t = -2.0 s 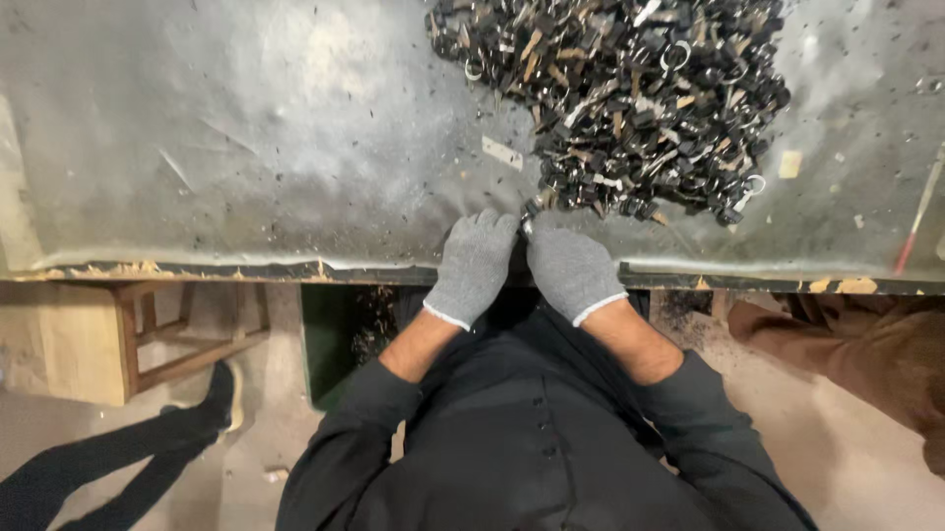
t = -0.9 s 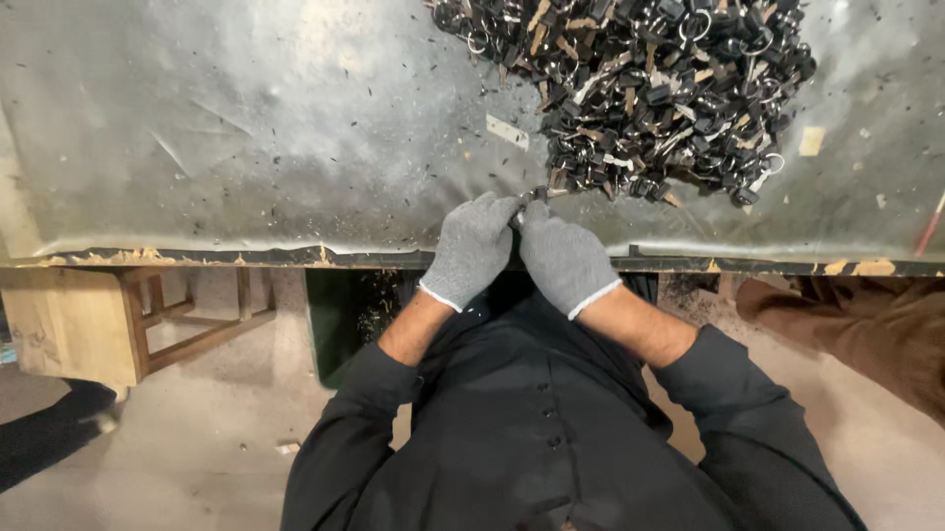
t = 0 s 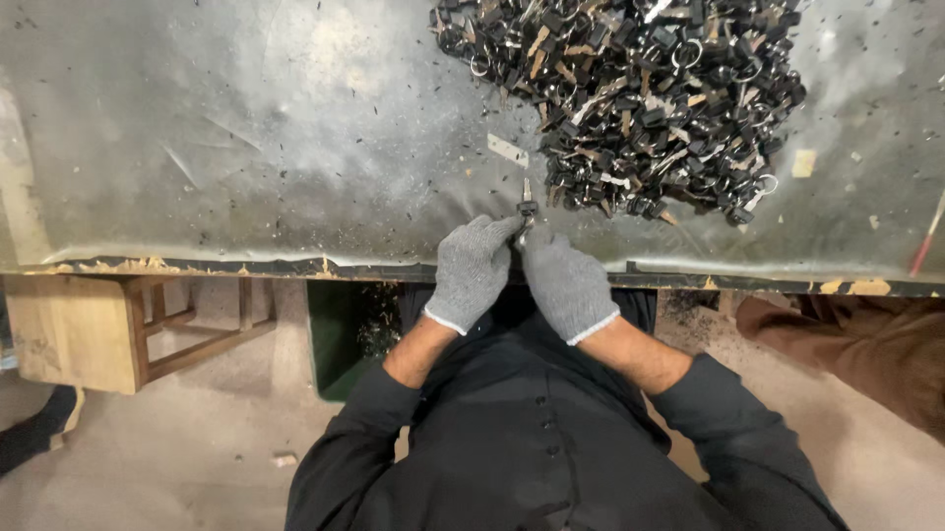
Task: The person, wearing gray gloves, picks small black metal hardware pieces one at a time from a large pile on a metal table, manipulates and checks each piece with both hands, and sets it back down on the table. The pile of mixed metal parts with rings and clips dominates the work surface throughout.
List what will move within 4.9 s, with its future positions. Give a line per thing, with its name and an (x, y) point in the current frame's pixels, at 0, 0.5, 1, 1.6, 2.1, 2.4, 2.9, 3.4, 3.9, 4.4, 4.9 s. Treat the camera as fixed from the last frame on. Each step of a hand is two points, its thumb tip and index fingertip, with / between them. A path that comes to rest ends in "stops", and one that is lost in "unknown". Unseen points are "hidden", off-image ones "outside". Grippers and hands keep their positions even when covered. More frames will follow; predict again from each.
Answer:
small trimming knife: (523, 239) (533, 227) (550, 232) (524, 225) (540, 206) (549, 194) (513, 212) (507, 231) (522, 227) (529, 241) (538, 247)
black-headed keys on a ring: (527, 209) (524, 209) (507, 204) (515, 211) (509, 203) (511, 194) (508, 194) (516, 210) (517, 213) hidden hidden
black-headed keys on a ring: hidden hidden hidden hidden hidden hidden hidden (550, 185) (550, 185) (550, 185) (534, 205)
left hand: (500, 247)/(519, 220) (513, 249)/(515, 229) (512, 220)/(501, 196) (500, 232)/(500, 220) (495, 221)/(497, 217) (497, 221)/(498, 208) (489, 231)/(493, 200) (495, 240)/(490, 237) (501, 239)/(500, 234) (508, 223)/(498, 204) (509, 232)/(517, 207)
right hand: (536, 252)/(542, 237) (530, 245)/(543, 232) (542, 245)/(554, 222) (525, 238)/(538, 226) (527, 226)/(532, 200) (525, 223)/(529, 211) (510, 229)/(514, 207) (520, 243)/(530, 230) (531, 239)/(539, 223) (535, 254)/(543, 240) (535, 259)/(548, 240)

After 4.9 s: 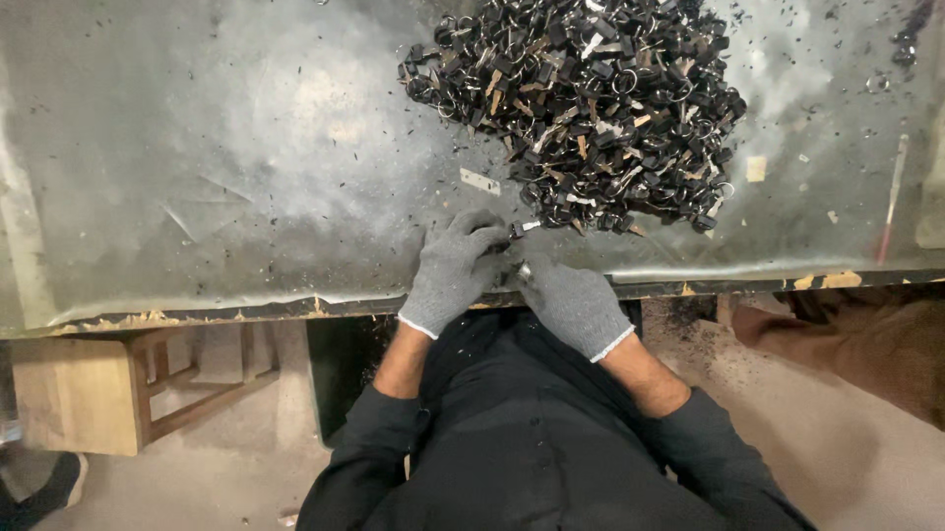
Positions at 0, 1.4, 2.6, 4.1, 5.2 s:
small trimming knife: (524, 271) (527, 237) (504, 254) (528, 247) (510, 242)
left hand: (494, 259)/(499, 235) (493, 248)/(494, 231) (486, 262)/(497, 237) (496, 236)/(500, 215) (491, 252)/(495, 237)
right hand: (523, 284)/(534, 265) (521, 254)/(532, 236) (524, 266)/(525, 257) (527, 266)/(549, 248) (523, 254)/(527, 244)

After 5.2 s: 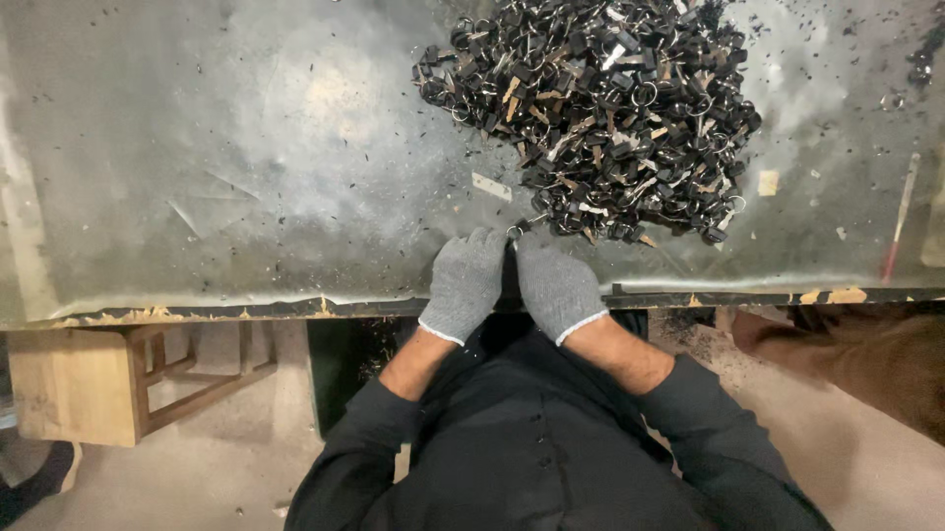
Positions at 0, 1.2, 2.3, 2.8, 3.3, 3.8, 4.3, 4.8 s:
small trimming knife: (515, 245) (514, 253) (522, 247) (572, 257) (554, 289) (580, 305) (615, 295) (549, 268)
black-headed keys on a ring: hidden hidden hidden (550, 203) (522, 278) (546, 301) (565, 309) (532, 245)
left hand: (496, 254)/(501, 240) (495, 262)/(507, 233) (504, 258)/(496, 259) (559, 228)/(550, 206) (525, 291)/(527, 269) (535, 299)/(543, 282) (547, 317)/(549, 293) (523, 260)/(502, 236)
right hand: (528, 257)/(533, 247) (532, 261)/(533, 245) (525, 260)/(528, 219) (546, 261)/(571, 235) (542, 300)/(545, 269) (560, 321)/(565, 307) (590, 323)/(594, 310) (547, 282)/(557, 259)

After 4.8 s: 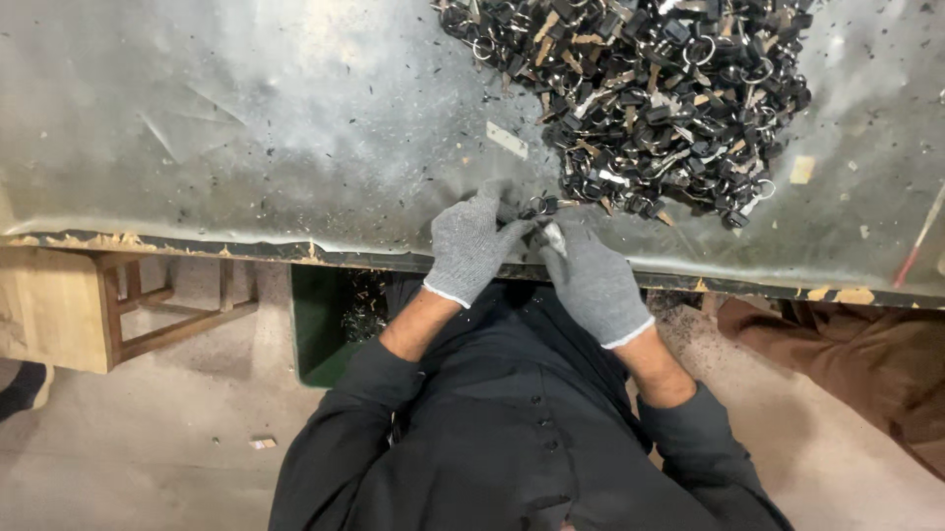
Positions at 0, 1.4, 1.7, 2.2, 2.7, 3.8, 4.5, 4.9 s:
small trimming knife: (552, 236) (548, 214) (545, 217) (538, 221) (527, 222) (512, 247) (546, 213) (535, 213)
black-headed keys on a ring: (537, 209) (531, 204) (528, 214) (524, 199) (523, 190) (529, 202) (531, 196) (523, 189)
left hand: (526, 224)/(507, 196) (514, 223)/(515, 201) (510, 228)/(513, 219) (513, 229)/(515, 212) (505, 232)/(524, 201) (531, 207)/(536, 188) (510, 223)/(510, 209) (508, 220)/(516, 196)
right hand: (549, 250)/(561, 227) (543, 237)/(557, 198) (548, 233)/(551, 220) (535, 244)/(541, 184) (541, 234)/(546, 222) (517, 264)/(531, 248) (539, 230)/(553, 207) (538, 230)/(548, 195)

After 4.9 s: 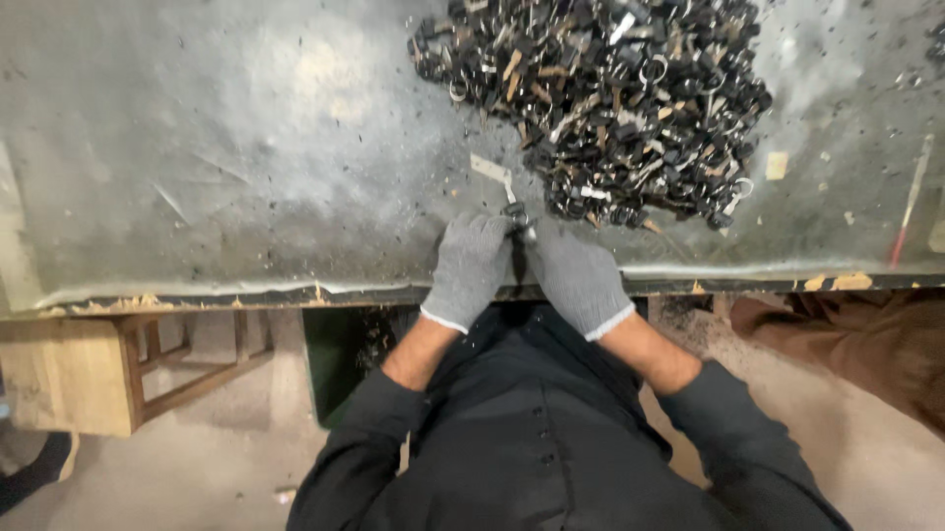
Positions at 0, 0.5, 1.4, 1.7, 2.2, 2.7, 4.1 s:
small trimming knife: (530, 233) (535, 230) (535, 244) (562, 242) (570, 261) (542, 242) (520, 239)
black-headed keys on a ring: (515, 212) (519, 212) (500, 246) hidden hidden hidden hidden
left hand: (505, 243)/(509, 219) (504, 247)/(506, 218) (481, 266)/(476, 262) (548, 235)/(543, 206) (467, 212)/(453, 186) (513, 253)/(516, 234) (501, 246)/(507, 235)
right hand: (535, 249)/(541, 215) (528, 250)/(540, 222) (535, 265)/(549, 238) (546, 259)/(565, 226) (551, 267)/(571, 235) (542, 261)/(560, 247) (535, 257)/(538, 245)

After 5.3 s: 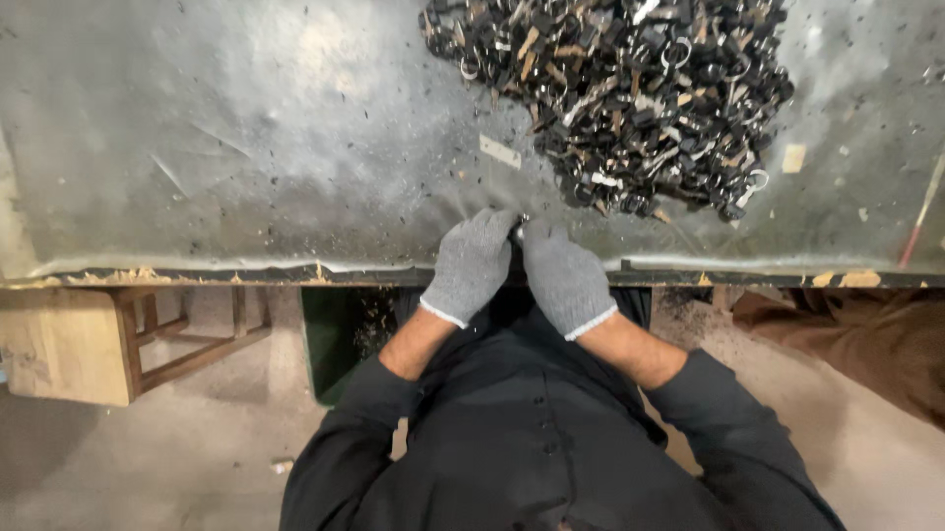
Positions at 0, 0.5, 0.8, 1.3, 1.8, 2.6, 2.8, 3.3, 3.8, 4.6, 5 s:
small trimming knife: (520, 232) (534, 239) (527, 235) (543, 235) (545, 231) (529, 220) (540, 218) (525, 222) (538, 228) (539, 227) (528, 223)
black-headed keys on a ring: (520, 221) (527, 227) (524, 216) (506, 217) (527, 210) (528, 207) (526, 219) (519, 200) (526, 207) (492, 233) hidden
left hand: (500, 242)/(511, 217) (509, 238)/(503, 234) (509, 243)/(504, 242) (480, 223)/(469, 221) (514, 214)/(513, 192) (508, 223)/(510, 216) (507, 226)/(512, 213) (506, 223)/(522, 201) (509, 231)/(505, 222) (469, 247)/(478, 236) (554, 131)/(562, 114)
right hand: (538, 245)/(544, 240) (546, 255)/(553, 246) (541, 246)/(551, 229) (542, 253)/(557, 229) (538, 249)/(551, 220) (542, 231)/(552, 218) (533, 237)/(547, 220) (539, 232)/(548, 214) (544, 246)/(553, 217) (538, 247)/(550, 226) (526, 241)/(546, 224)

